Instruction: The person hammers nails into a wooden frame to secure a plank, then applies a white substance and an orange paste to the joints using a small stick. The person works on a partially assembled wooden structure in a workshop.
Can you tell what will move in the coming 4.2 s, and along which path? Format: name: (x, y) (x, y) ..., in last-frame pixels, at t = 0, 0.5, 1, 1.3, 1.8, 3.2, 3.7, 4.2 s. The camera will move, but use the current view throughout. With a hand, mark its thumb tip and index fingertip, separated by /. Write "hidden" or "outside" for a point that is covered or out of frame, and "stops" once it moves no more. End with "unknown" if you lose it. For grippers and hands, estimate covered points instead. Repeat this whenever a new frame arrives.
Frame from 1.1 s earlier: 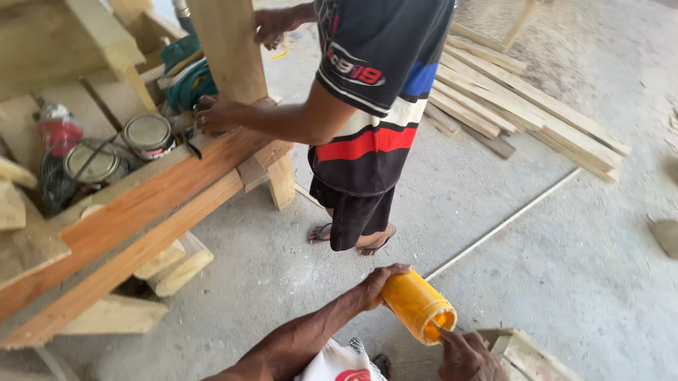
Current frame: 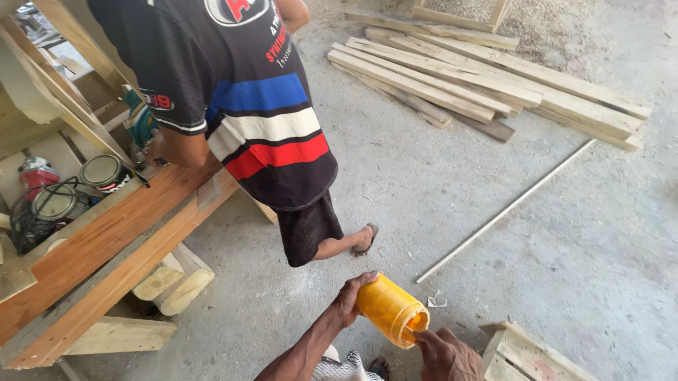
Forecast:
yellow plastic jar: (392, 310) (396, 313) (387, 309) (389, 306) (353, 272) (371, 285) (400, 280) (393, 249)
small stick: (412, 332) (420, 329) (412, 327) (414, 320) (371, 290) (389, 312) (426, 317) (419, 292)
left hand: (373, 275)/(382, 276) (374, 279)/(382, 279) (367, 276)/(376, 278) (367, 269)/(378, 274) (332, 237)/(346, 248) (353, 252)/(364, 261) (387, 241)/(397, 247) (385, 216)/(398, 222)
right hand: (420, 344)/(417, 334) (430, 341)/(427, 332) (421, 338)/(418, 327) (424, 332)/(422, 323) (377, 299)/(378, 290) (393, 321)/(397, 312) (432, 322)/(433, 314) (425, 295)/(428, 292)

